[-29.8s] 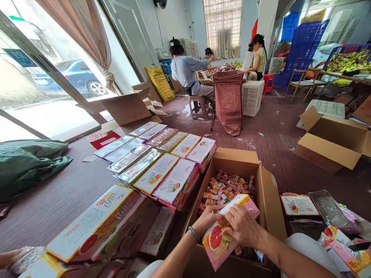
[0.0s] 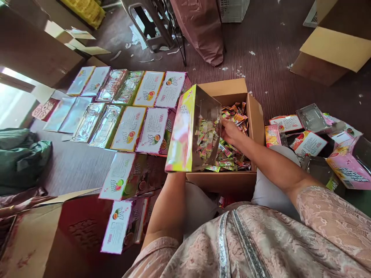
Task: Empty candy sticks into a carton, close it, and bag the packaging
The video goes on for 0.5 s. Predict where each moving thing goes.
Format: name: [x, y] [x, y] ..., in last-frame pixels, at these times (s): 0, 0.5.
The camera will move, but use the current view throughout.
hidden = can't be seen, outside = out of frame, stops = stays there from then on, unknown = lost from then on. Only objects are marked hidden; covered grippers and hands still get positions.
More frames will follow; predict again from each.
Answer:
green candy box with clear plastic tray: [194, 130] [211, 135]

